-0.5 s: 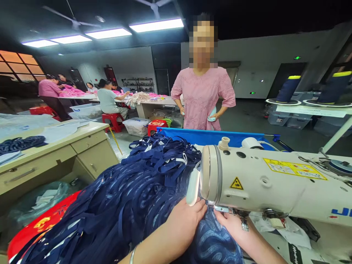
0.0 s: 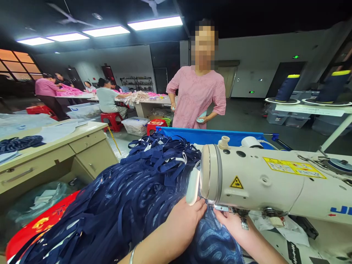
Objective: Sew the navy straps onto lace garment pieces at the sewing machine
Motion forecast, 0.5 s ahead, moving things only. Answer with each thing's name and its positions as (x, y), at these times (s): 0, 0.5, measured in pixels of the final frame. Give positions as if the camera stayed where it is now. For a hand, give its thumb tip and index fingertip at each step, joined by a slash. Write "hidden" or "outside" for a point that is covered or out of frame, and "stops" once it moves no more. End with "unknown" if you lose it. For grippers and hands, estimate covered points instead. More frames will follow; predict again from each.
left hand: (201, 215)/(207, 209) (200, 223)/(209, 211)

